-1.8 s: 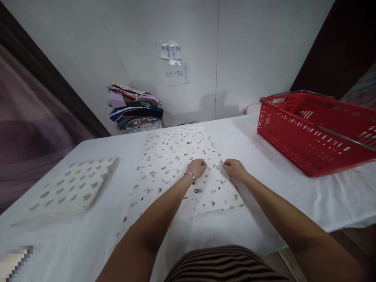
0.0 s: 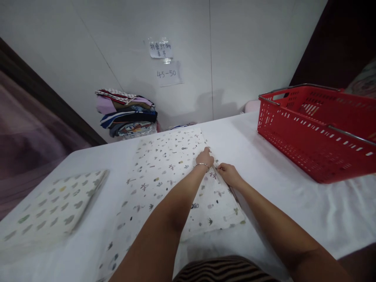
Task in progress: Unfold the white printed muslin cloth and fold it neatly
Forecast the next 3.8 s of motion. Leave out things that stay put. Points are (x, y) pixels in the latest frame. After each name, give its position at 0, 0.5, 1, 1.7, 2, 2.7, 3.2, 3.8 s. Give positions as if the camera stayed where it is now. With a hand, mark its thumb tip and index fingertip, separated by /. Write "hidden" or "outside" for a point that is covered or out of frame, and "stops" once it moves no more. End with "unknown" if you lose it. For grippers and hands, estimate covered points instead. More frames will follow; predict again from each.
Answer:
white printed muslin cloth: (171, 177) (173, 177) (175, 174) (176, 170) stops
left hand: (209, 158)/(209, 152) (214, 160)/(211, 160) (214, 159)/(211, 158) (213, 157)/(212, 155) (210, 158)/(210, 155) (211, 157)/(210, 151) (210, 158)/(206, 150) (210, 157)/(206, 151)

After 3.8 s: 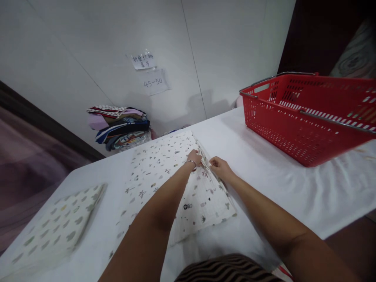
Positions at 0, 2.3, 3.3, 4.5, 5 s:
white printed muslin cloth: (167, 175) (167, 181) (157, 193) hidden (148, 124)
right hand: (212, 167)/(210, 165) (208, 163)/(209, 158) (192, 165)/(195, 160) unknown

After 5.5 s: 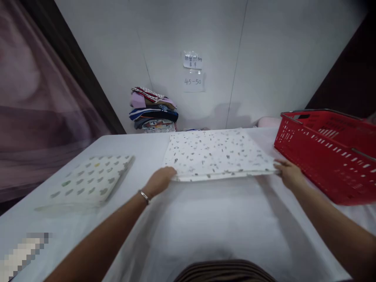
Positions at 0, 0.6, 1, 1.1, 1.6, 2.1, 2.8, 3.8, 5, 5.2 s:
white printed muslin cloth: (215, 153) (214, 171) (213, 177) stops
left hand: (167, 176)/(175, 175) (148, 201)/(156, 199) (147, 219)/(155, 212) (148, 222)/(157, 210) (207, 210)/(206, 208) (207, 207)/(209, 205) (214, 206)/(214, 207) (214, 206)/(214, 206) (207, 207)/(213, 205) (205, 209)/(211, 207)
right hand: (273, 164)/(276, 160) (277, 192)/(276, 187) (284, 205)/(281, 201) (283, 205)/(279, 201) (237, 208)/(232, 205) (238, 204)/(232, 202) (237, 208)/(231, 205) (238, 208)/(233, 206) (239, 208)/(234, 208) (240, 211)/(235, 210)

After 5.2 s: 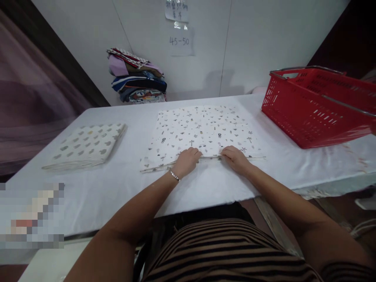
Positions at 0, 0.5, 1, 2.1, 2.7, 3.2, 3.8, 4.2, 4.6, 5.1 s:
left hand: (193, 159)/(200, 158) (192, 165)/(201, 161) (189, 160)/(196, 154) (200, 155)/(202, 153) (199, 154)/(202, 153) (199, 153)/(203, 154) (198, 148)/(200, 148) (199, 147)/(201, 147) (200, 154)/(202, 154) (201, 162)/(204, 163)
right hand: (223, 156)/(219, 157) (223, 162)/(218, 161) (223, 163)/(218, 160) (229, 158)/(222, 154) (259, 154)/(254, 151) (257, 153)/(253, 152) (250, 156)/(245, 151) (214, 158)/(214, 159) (217, 164)/(219, 169) (218, 167)/(214, 168)

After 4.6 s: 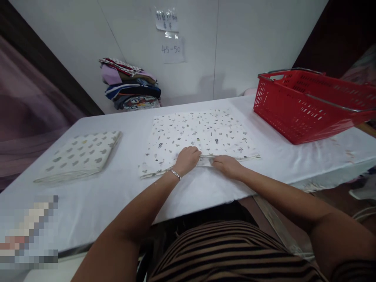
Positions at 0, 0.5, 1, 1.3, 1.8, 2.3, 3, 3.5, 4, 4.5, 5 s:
left hand: (197, 156)/(199, 156) (199, 164)/(201, 164) (200, 168)/(204, 165) (205, 171)/(205, 166) (202, 166)/(204, 164) (203, 166)/(204, 166) (203, 167)/(205, 166) (203, 167)/(205, 167) (204, 168)/(206, 169) stops
right hand: (214, 165)/(217, 170) (215, 168)/(212, 169) (216, 165)/(212, 166) (214, 164)/(211, 165) (229, 165)/(227, 164) (261, 163)/(255, 162) (260, 153)/(265, 156) (256, 158)/(264, 162) (265, 150)/(268, 152) (264, 157)/(265, 157) (246, 164)/(245, 165)

